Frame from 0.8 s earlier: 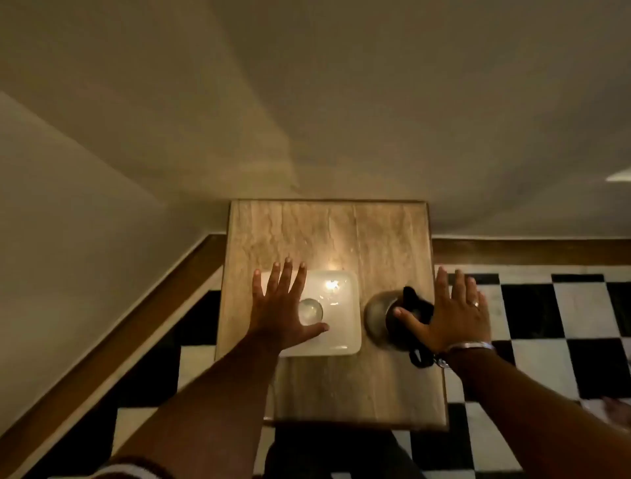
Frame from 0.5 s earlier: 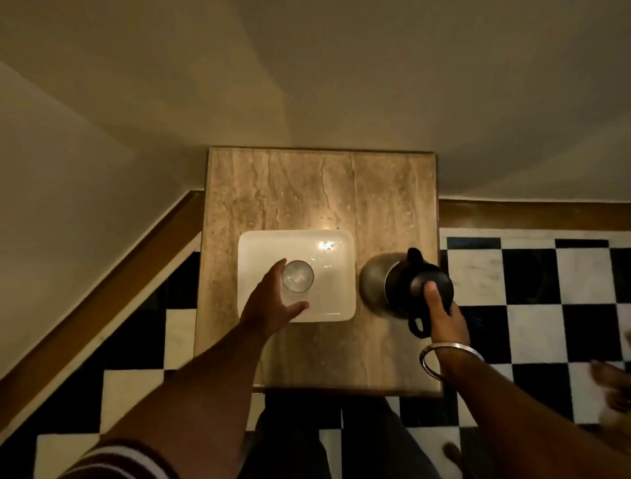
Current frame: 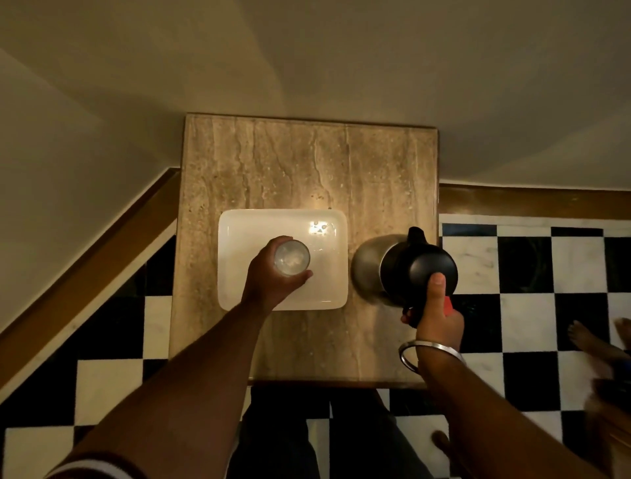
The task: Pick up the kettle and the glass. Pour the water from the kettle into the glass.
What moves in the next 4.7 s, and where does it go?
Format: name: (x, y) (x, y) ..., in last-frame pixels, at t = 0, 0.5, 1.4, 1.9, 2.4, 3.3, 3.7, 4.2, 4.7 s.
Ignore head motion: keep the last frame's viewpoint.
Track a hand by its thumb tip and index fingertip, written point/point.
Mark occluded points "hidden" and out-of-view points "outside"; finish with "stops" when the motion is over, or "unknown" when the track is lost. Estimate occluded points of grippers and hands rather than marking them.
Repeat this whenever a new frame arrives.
steel kettle with black lid: (405, 271) (419, 266) hidden hidden hidden hidden hidden hidden hidden
right hand: (439, 277)/(407, 305) (445, 244)/(443, 284) unknown

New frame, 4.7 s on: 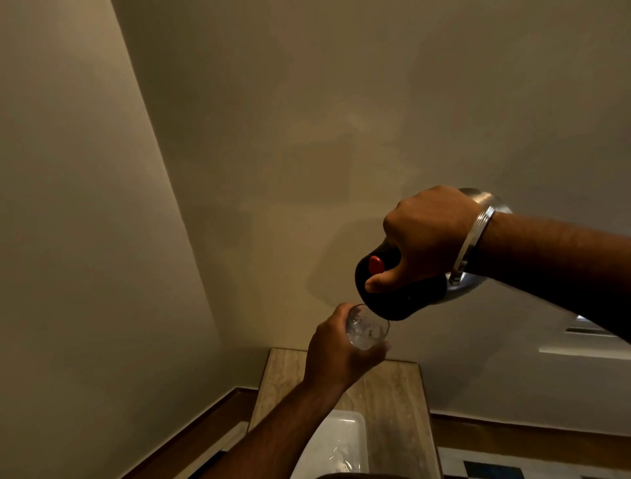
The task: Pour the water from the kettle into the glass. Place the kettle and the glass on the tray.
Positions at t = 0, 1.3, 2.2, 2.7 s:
clear drinking glass: (366, 327) (335, 368) (328, 440) (327, 442)
steel kettle with black lid: (432, 278) (387, 372) (404, 437) (397, 437)
left hand: (394, 340)/(361, 304) (357, 383)/(332, 353) (344, 454)/(323, 426) (341, 454)/(324, 428)
right hand: (370, 289)/(416, 251) (405, 332)/(420, 374) (423, 434)/(418, 465) (416, 441)/(409, 471)

